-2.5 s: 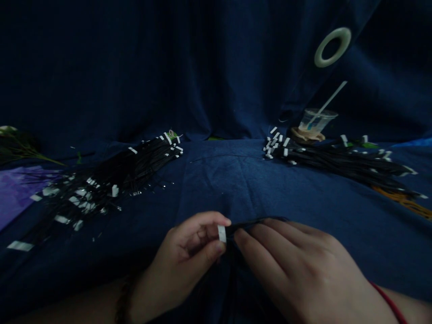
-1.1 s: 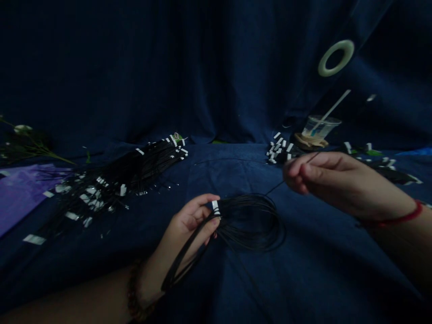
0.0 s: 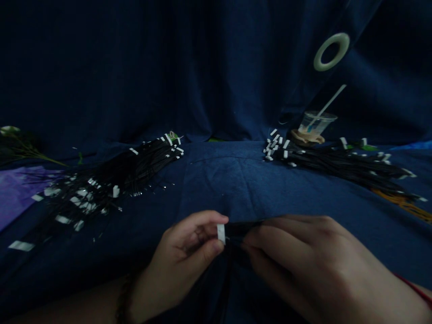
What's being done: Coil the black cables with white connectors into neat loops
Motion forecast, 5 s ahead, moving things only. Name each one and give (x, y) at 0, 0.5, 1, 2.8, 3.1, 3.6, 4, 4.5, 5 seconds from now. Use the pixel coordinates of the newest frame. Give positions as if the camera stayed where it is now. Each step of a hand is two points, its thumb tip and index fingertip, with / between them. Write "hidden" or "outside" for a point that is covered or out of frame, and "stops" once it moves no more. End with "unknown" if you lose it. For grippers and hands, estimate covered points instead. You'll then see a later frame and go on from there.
black cable harness with white connectors: (236, 230) (232, 220) (229, 201) (245, 236) (245, 238) (243, 245) (224, 201) (224, 203) (243, 240)
left hand: (223, 241)/(227, 220) (224, 229)/(225, 210) (213, 214)/(210, 196) (224, 245)/(226, 227) (224, 248)/(228, 228) (229, 252)/(236, 232) (209, 205)/(205, 191) (211, 207)/(206, 192) (228, 246)/(234, 229)
right hand: (256, 248)/(258, 265) (250, 234)/(248, 240) (243, 247)/(243, 266) unknown

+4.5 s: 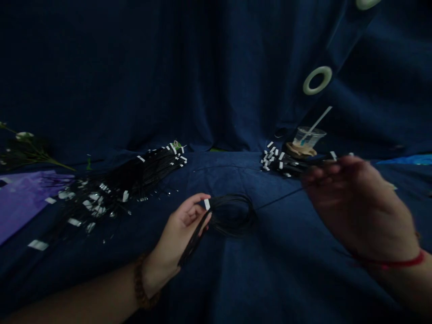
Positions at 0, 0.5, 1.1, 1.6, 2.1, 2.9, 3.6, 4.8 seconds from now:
black cable harness with white connectors: (226, 207) (242, 240) (241, 241) (241, 243) (238, 244) (277, 323) outside hidden
left hand: (214, 211)/(210, 198) (229, 246)/(234, 230) (228, 246)/(236, 232) (228, 247)/(237, 234) (234, 243)/(238, 230) (230, 246)/(236, 238) (238, 252)/(245, 248) (158, 151)/(154, 148)
right hand: (335, 173)/(319, 176) (260, 250)/(251, 256) (257, 251)/(251, 260) (254, 257)/(246, 260) (252, 250)/(244, 247) (308, 271)/(297, 282) outside (234, 207)/(230, 192)

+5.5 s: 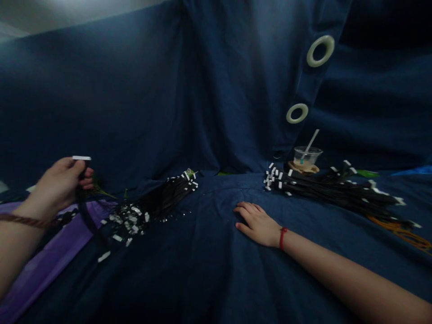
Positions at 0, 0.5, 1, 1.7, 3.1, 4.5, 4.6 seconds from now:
black cable harness with white connectors: (86, 214) (96, 292) (222, 258) (214, 241) (247, 154) (206, 169) (198, 169)
left hand: (88, 164)/(94, 165) (140, 185)/(136, 199) (187, 200)/(189, 198) (170, 191)/(176, 187) (207, 159)/(209, 155) (160, 140)/(159, 138) (143, 137)/(140, 136)
right hand: (236, 225)/(234, 212) (233, 225)/(228, 214) (265, 298)/(245, 323) (262, 288)/(264, 291) (318, 129)/(284, 142) (254, 205)/(242, 189) (251, 202)/(243, 194)

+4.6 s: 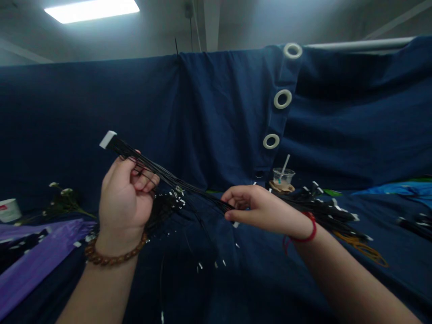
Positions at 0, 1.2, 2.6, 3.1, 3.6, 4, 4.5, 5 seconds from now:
black cable harness with white connectors: (184, 187) (221, 206) (221, 213) (219, 213) (218, 219) (221, 219) (217, 218) (213, 207)
left hand: (140, 160)/(139, 160) (206, 183)/(208, 181) (215, 199)/(219, 190) (212, 189)/(213, 185) (211, 190)/(219, 183) (215, 191)/(222, 182) (212, 188)/(219, 180) (206, 186)/(206, 167)
right hand: (226, 216)/(222, 209) (233, 212)/(229, 204) (231, 193)/(227, 190) (232, 192)/(221, 194) (227, 202)/(214, 211) (222, 205)/(217, 217) (222, 203)/(213, 208) (240, 194)/(238, 198)

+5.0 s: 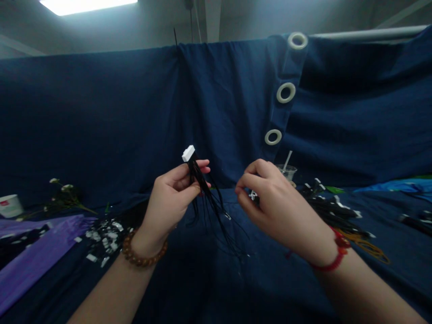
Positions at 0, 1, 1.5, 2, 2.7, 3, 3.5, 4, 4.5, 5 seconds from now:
black cable harness with white connectors: (213, 203) (215, 202) (214, 201) (218, 201) (192, 177) (208, 191) (222, 219) (216, 182) (238, 189) (230, 212)
left hand: (206, 182)/(206, 162) (211, 190)/(216, 170) (208, 188)/(213, 169) (212, 191)/(217, 169) (180, 176)/(182, 145) (215, 193)/(211, 162) (234, 249)/(233, 177) (162, 240)/(209, 170) (219, 255)/(230, 192) (223, 204)/(203, 210)
right hand: (241, 189)/(239, 194) (211, 218)/(212, 190) (227, 207)/(217, 191) (226, 207)/(222, 213) (222, 199)/(222, 207) (219, 198)/(214, 201) (214, 203)/(213, 213) (235, 186)/(234, 194) (242, 174)/(236, 176) (230, 192)/(225, 196)

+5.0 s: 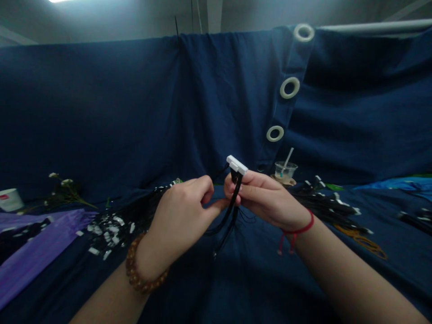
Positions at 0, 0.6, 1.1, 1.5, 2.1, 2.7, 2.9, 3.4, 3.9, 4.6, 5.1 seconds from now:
black cable harness with white connectors: (234, 207) (239, 216) (227, 225) (224, 227) (174, 204) (168, 167) (172, 181) (212, 234) (220, 234) (233, 242) (231, 240)
left hand: (226, 199)/(206, 205) (228, 195)/(231, 201) (233, 217)/(232, 192) (241, 203)/(233, 201) (151, 141)/(160, 150) (122, 136)/(125, 136) (133, 139)/(138, 140) (216, 184)/(220, 190) (230, 198)/(229, 211) (241, 209)/(238, 225) (240, 205)/(237, 218)
right hand: (234, 188)/(229, 191) (236, 189)/(230, 188) (223, 199)/(220, 198) (222, 196)/(212, 186) (215, 268)/(193, 234) (247, 180)/(240, 173) (247, 188)/(234, 181) (241, 202)/(239, 192) (241, 196)/(231, 178) (238, 199)/(228, 200) (240, 197)/(232, 194)

